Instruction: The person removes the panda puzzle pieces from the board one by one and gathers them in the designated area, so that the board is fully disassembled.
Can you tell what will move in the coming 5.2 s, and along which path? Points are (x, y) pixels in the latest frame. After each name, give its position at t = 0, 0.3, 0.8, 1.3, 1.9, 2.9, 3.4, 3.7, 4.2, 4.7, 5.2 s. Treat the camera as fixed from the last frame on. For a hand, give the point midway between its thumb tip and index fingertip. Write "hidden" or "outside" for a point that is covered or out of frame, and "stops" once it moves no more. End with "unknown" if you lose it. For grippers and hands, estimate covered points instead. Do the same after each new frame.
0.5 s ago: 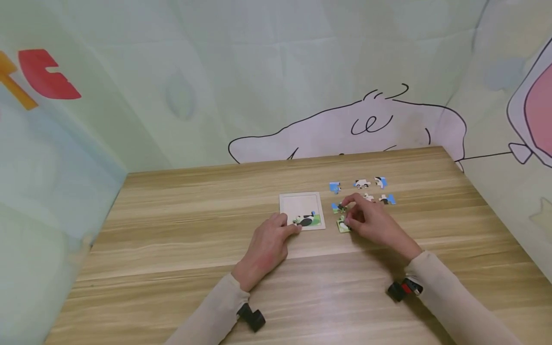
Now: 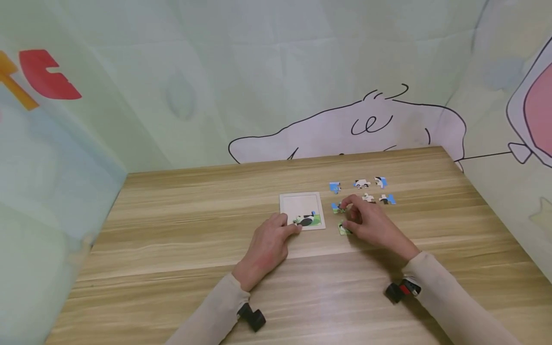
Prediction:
black, white and green panda puzzle piece: (303, 220) (303, 220) (303, 220) (302, 220) (302, 220) (350, 208) (374, 221) (376, 223) stops
right hand: (331, 214) (317, 214) (296, 213) (297, 214) (298, 218) (344, 205) (365, 215) (367, 217) (367, 218) (338, 214) (308, 214)

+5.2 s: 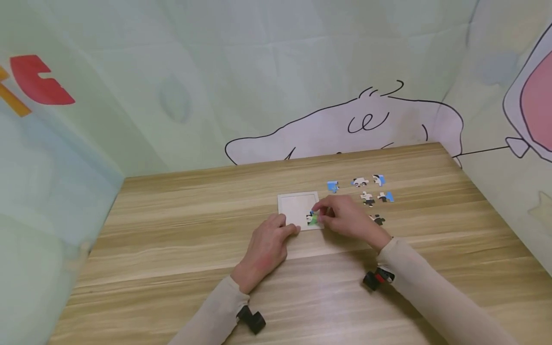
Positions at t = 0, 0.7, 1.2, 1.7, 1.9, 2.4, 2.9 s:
green and blue panda corner puzzle piece: (312, 218) (312, 219) (312, 217) (314, 215) (321, 213) (354, 207) (390, 211)
right hand: (306, 214) (301, 216) (301, 217) (304, 211) (313, 208) (345, 202) (376, 203)

